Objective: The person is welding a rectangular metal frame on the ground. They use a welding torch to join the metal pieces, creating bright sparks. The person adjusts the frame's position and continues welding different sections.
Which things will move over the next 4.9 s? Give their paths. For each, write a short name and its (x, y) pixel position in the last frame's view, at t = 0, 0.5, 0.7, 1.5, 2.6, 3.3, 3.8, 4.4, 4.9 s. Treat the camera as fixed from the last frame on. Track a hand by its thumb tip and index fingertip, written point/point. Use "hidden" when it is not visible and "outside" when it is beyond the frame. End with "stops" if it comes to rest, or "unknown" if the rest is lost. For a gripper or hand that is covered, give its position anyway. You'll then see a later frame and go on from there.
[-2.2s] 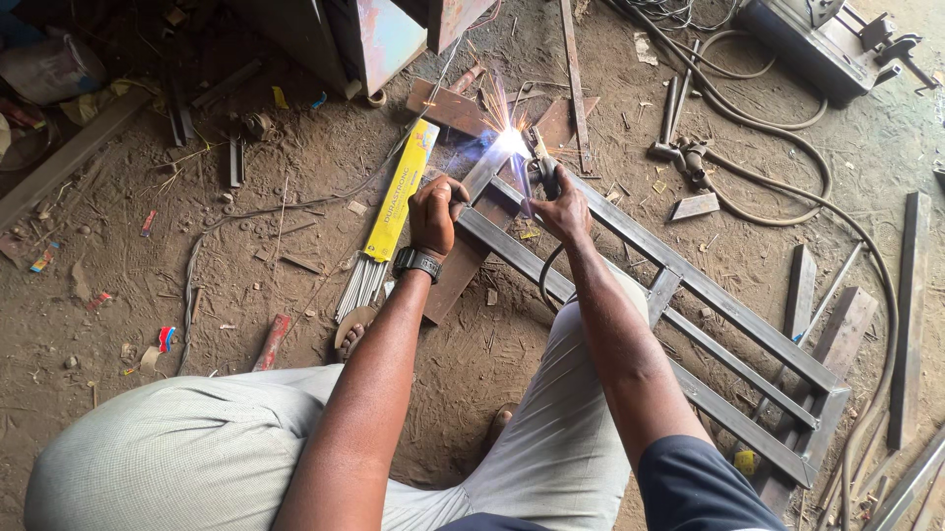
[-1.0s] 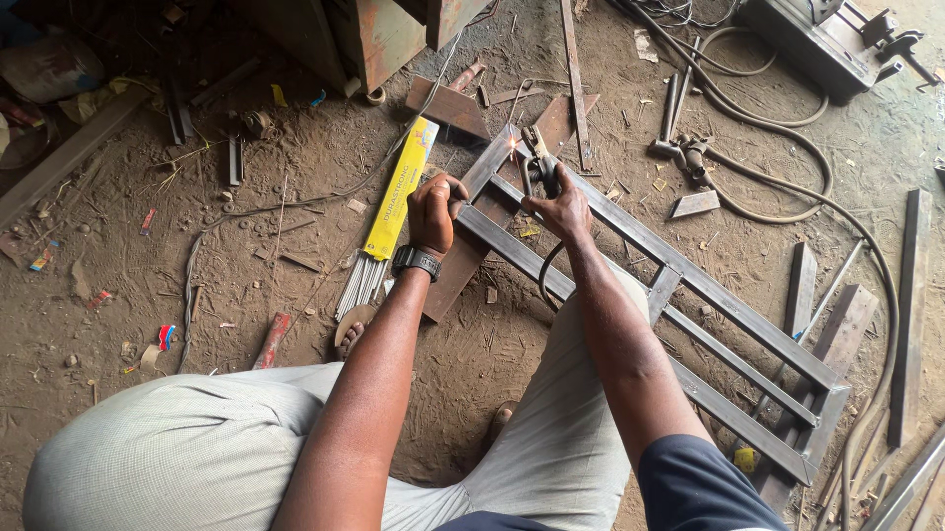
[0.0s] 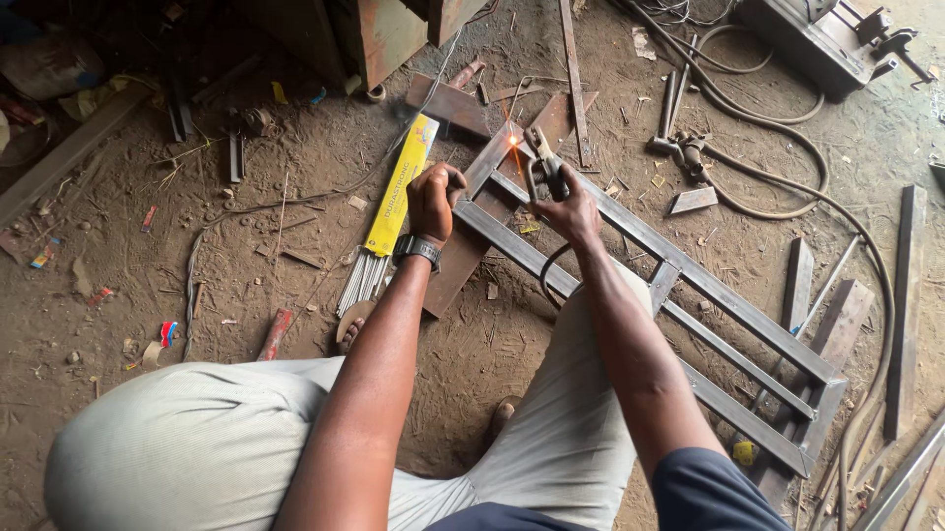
welding electrode holder: (546, 162) (527, 190) (521, 190) stops
right hand: (533, 207)/(567, 163) (524, 244)/(547, 190) (519, 242)/(541, 187) (516, 240)/(539, 186) (518, 239)/(540, 184) (518, 234)/(543, 184) (515, 239)/(538, 188) stops

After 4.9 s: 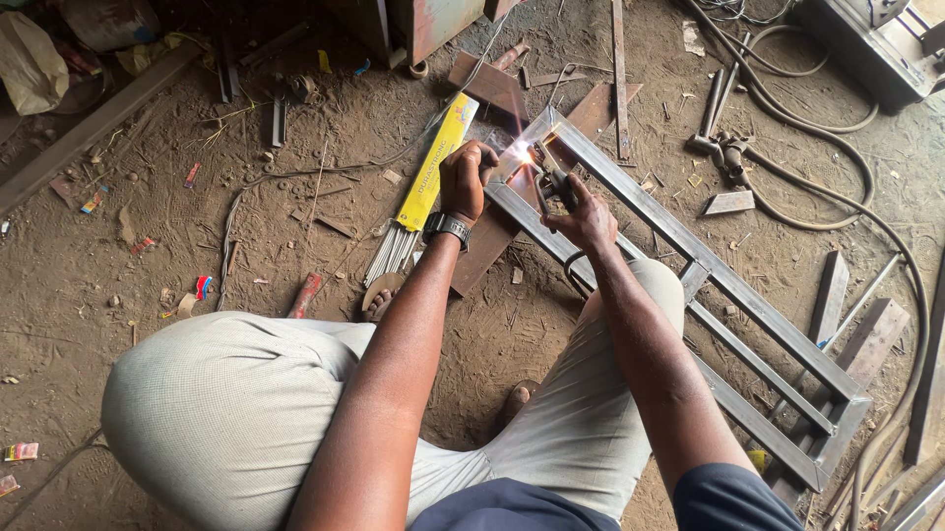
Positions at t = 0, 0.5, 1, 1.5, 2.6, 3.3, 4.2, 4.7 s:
right hand: (547, 224)/(572, 176) (547, 220)/(573, 173) (547, 220)/(573, 173) (544, 221)/(572, 175) (544, 218)/(572, 173) (540, 202)/(551, 162) (543, 219)/(571, 174) (544, 219)/(570, 173)

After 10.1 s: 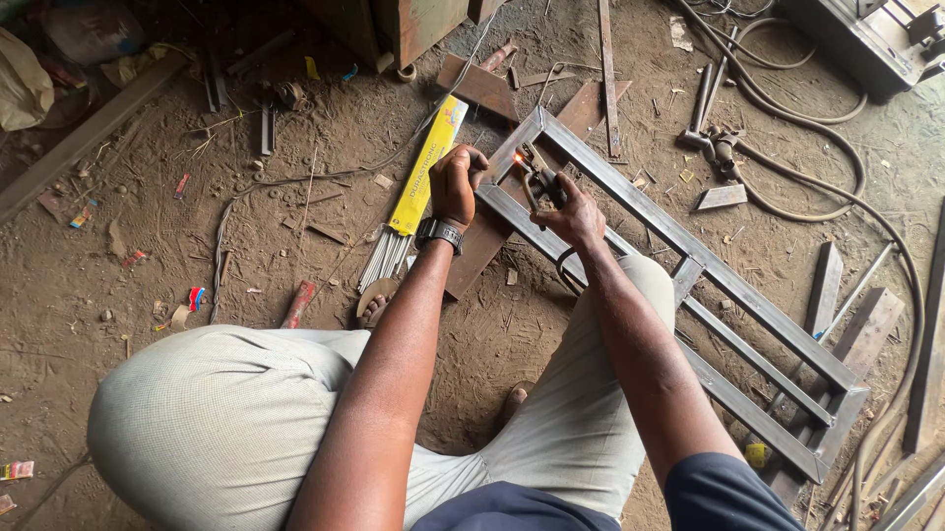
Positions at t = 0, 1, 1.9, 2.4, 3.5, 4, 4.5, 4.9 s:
welding electrode holder: (542, 176) (542, 179) (532, 198) (511, 198) (502, 202) stops
left hand: (462, 153)/(482, 170) (464, 147)/(483, 167) (437, 144)/(460, 163) (426, 141)/(450, 158) stops
right hand: (535, 221)/(561, 175) (537, 220)/(559, 174) (533, 246)/(549, 194) (515, 246)/(531, 193) (507, 247)/(517, 196) stops

